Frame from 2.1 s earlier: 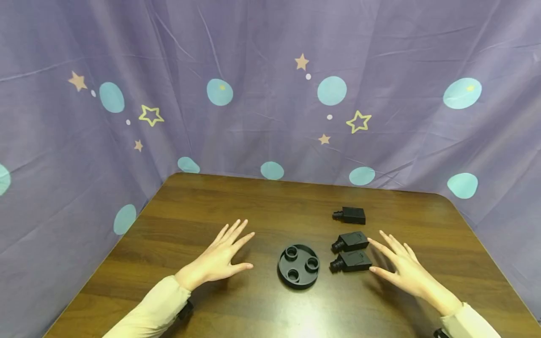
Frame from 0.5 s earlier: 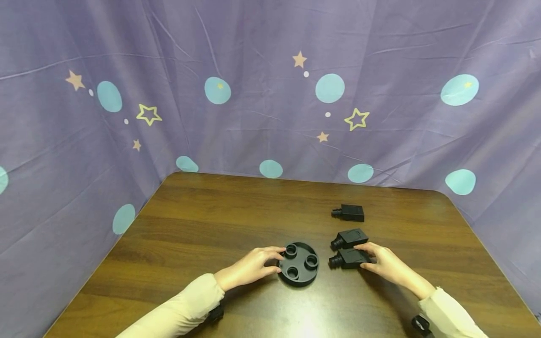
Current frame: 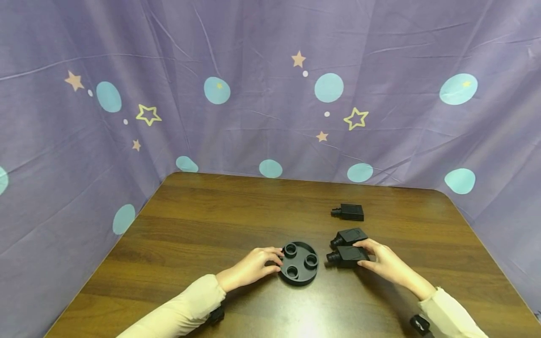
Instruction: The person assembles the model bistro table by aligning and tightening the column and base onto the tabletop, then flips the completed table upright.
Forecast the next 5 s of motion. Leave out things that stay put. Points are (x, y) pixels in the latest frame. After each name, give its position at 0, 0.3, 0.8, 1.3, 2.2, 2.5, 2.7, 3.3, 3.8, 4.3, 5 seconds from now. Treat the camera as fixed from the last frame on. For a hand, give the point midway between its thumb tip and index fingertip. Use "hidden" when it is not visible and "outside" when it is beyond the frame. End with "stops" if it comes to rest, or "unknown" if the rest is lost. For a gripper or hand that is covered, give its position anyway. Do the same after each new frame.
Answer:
black square leg with threaded tip: (348, 255) (345, 252) (336, 250) (331, 252) (322, 252) (316, 253) (315, 252) (314, 255) stops
right hand: (349, 254) (346, 252) (337, 250) (332, 249) (320, 249) (315, 246) (313, 246) (308, 249) (308, 251) stops

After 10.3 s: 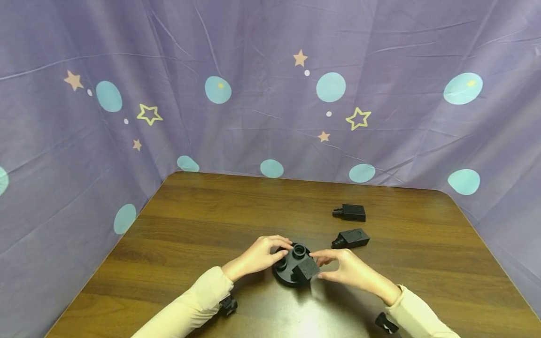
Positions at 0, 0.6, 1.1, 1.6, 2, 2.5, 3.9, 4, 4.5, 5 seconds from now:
round black top with three sockets: (293, 265) (294, 264) (294, 264) (296, 262) (295, 259) (295, 256) stops
black square leg with threaded tip: (305, 270) (305, 269) (305, 270) (303, 269) (297, 267) (291, 263) (288, 259) stops
black square leg with threaded tip: (352, 238) (349, 241) (349, 240) (350, 240) (348, 237) (339, 242) (318, 242) (317, 242) (313, 244) (312, 243)
left hand: (285, 251) (301, 268) (303, 271) (298, 270) (291, 264) (284, 258) (280, 252) stops
right hand: (310, 264) (335, 241) (342, 238) (348, 238) (346, 239) (334, 242) (311, 246) (310, 246) (307, 238) (301, 241)

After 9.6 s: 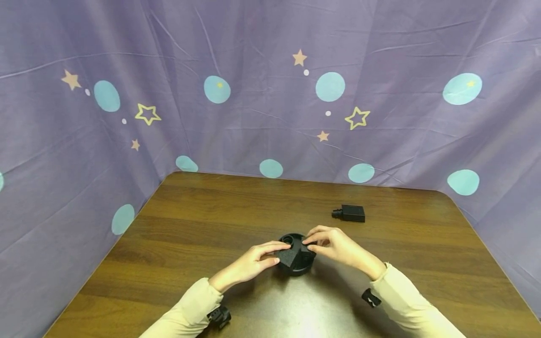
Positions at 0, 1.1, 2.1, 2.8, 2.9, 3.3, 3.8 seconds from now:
left hand: (279, 253) (279, 253) (279, 253) (279, 252) (278, 252) (273, 247) (271, 241)
right hand: (300, 246) (293, 235) (307, 239) (307, 241) (307, 242) (307, 245) (312, 253)

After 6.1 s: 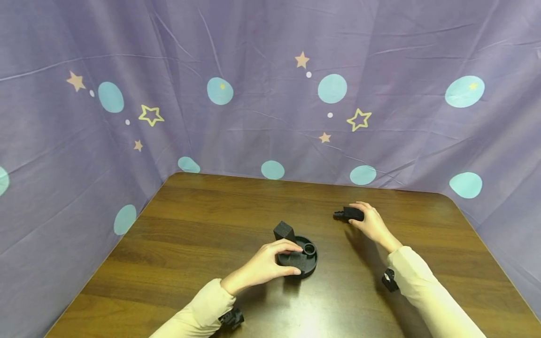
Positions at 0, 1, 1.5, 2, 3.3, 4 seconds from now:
black square leg with threaded tip: (350, 214) (348, 217) (338, 226) (330, 237) (314, 240) (314, 240)
right hand: (344, 213) (346, 217) (337, 226) (329, 235) (312, 235) (308, 236)

